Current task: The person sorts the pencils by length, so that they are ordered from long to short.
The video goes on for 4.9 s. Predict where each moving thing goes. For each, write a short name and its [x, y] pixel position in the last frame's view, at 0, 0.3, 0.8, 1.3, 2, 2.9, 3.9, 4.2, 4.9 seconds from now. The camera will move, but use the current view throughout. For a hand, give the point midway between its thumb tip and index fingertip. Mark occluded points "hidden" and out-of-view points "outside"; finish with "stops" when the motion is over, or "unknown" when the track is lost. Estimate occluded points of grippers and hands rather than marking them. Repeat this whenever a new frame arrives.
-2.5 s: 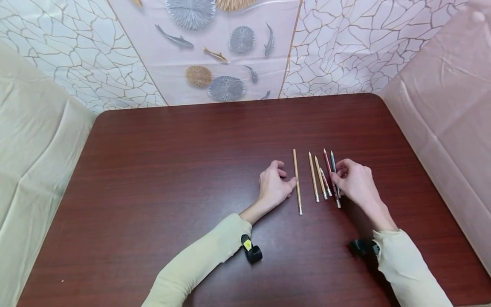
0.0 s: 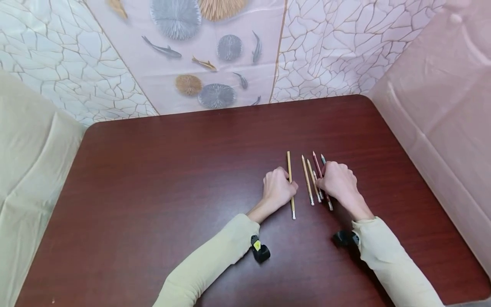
long unsharpened yellow pencil: [291, 184] [289, 183] [277, 180] [257, 182] [231, 185] [210, 187] [208, 189] stops
dark red pencil: [322, 181] [324, 179] [319, 175] [296, 178] [267, 181] [241, 183] [224, 188] [223, 188] [218, 190]
left hand: [294, 184] [293, 179] [281, 176] [261, 177] [236, 180] [214, 182] [212, 184] stops
right hand: [324, 181] [326, 178] [322, 175] [301, 177] [272, 180] [246, 181] [229, 187] [227, 187] [223, 188]

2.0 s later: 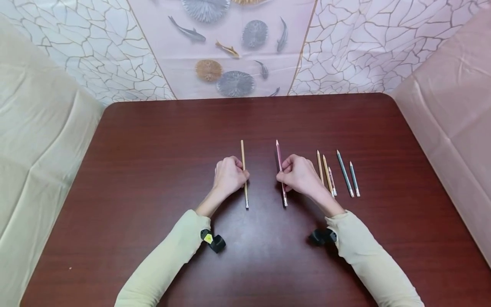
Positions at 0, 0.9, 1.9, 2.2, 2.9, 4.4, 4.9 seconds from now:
long unsharpened yellow pencil: [245, 174] [222, 175] [219, 177] stops
dark red pencil: [281, 173] [254, 173] [237, 177] [236, 177] [231, 178] stops
left hand: [249, 170] [228, 169] stops
right hand: [286, 173] [260, 172] [242, 176] [240, 176] [236, 177] stops

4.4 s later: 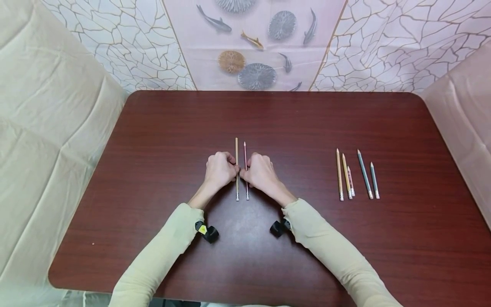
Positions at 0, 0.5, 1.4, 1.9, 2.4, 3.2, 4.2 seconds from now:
left hand: [242, 164] [243, 164] [242, 164] [242, 157] [260, 160] [270, 163] [304, 154]
right hand: [251, 169] [250, 168] [252, 168] [257, 168] [266, 165] [282, 161] [335, 161]

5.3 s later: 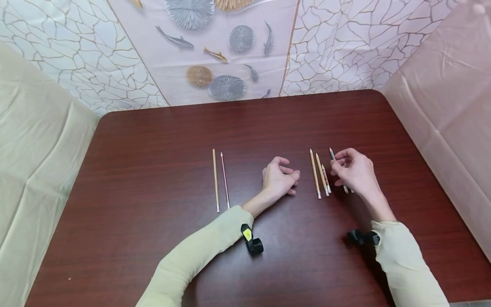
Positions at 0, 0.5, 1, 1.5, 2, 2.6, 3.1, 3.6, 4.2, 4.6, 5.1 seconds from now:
left hand: [299, 167] [307, 167] [313, 169] [316, 168] [318, 168] [319, 167] [320, 169] stops

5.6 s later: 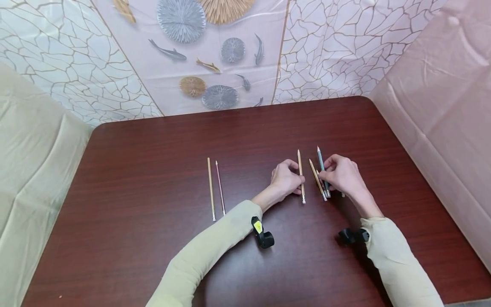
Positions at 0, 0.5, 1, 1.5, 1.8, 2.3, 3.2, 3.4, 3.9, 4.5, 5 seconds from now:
sharpened yellow pencil: [301, 177] [289, 176] [277, 177] [269, 176] [265, 178] [253, 179] [237, 180] [234, 181] [232, 184] [230, 187] [231, 188]
longer teal pencil: [323, 171] [316, 173] [305, 175] [296, 176] [288, 176] [277, 177] [267, 180] [263, 181] [255, 183] [245, 189] [242, 190]
left hand: [305, 175] [294, 174] [282, 175] [274, 175] [269, 176] [257, 176] [242, 178] [239, 179] [236, 181] [236, 188] [238, 190]
right hand: [326, 170] [320, 170] [309, 172] [300, 172] [294, 173] [284, 174] [275, 175] [272, 176] [264, 178] [257, 182] [255, 183]

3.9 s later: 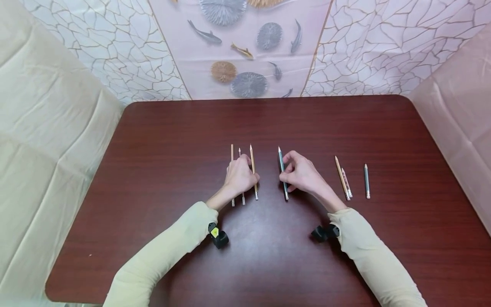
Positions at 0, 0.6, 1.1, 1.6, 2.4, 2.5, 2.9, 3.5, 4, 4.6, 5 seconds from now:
longer teal pencil: [283, 173] [274, 177] [270, 178] [269, 177] [265, 178] [264, 178] [262, 179] [263, 179] [270, 173] stops
left hand: [258, 170] [257, 177] [259, 180] [259, 178] [257, 179] [258, 178] [258, 178] [257, 180] [262, 169] [262, 167] [290, 149]
right hand: [287, 170] [279, 173] [277, 175] [274, 175] [269, 175] [268, 175] [268, 176] [267, 176] [276, 179] [286, 177] [326, 169]

